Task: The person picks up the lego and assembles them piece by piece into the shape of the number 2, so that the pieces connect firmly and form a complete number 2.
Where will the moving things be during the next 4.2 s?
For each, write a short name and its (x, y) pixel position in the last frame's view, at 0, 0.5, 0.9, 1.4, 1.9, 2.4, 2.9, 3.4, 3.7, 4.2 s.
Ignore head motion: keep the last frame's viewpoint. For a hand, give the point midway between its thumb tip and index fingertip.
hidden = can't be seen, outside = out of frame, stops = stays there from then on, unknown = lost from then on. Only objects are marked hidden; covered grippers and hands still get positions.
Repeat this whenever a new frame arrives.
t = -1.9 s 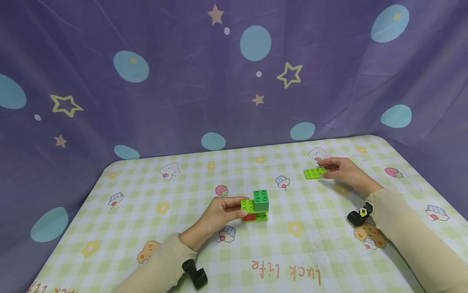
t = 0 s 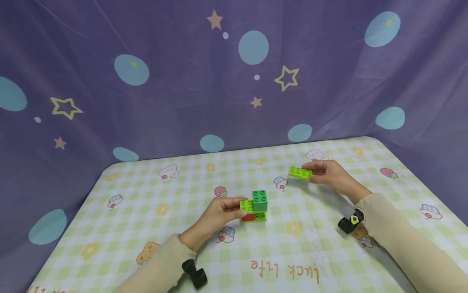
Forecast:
lime green flat lego plate: (301, 173) (285, 177) (274, 181) (262, 187) (254, 192) stops
right hand: (299, 174) (284, 178) (273, 182) (261, 188) (253, 193) stops

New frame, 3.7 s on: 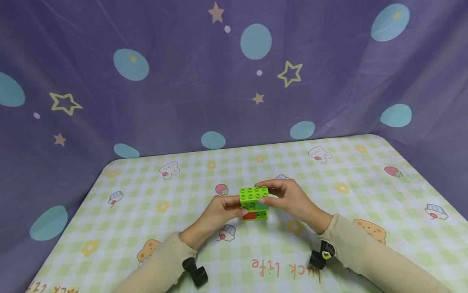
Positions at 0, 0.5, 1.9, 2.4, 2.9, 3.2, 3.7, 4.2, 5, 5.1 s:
right hand: (251, 193) (251, 193) (251, 193) (251, 192) (254, 192) (260, 195) (261, 198) stops

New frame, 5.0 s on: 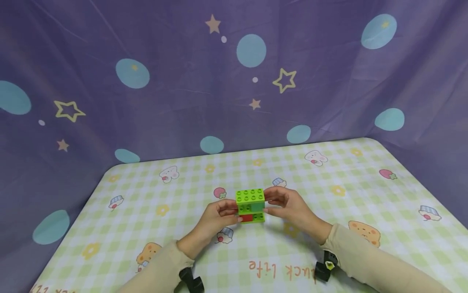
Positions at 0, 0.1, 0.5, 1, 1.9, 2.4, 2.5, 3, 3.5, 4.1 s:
lime green flat lego plate: (250, 196) (250, 196) (252, 188) (252, 177) stops
red and green lego assembly: (251, 212) (251, 212) (253, 208) (254, 200) (256, 194) stops
left hand: (235, 212) (236, 212) (237, 209) (239, 202) (241, 197) stops
right hand: (257, 202) (257, 202) (258, 197) (261, 189) stops

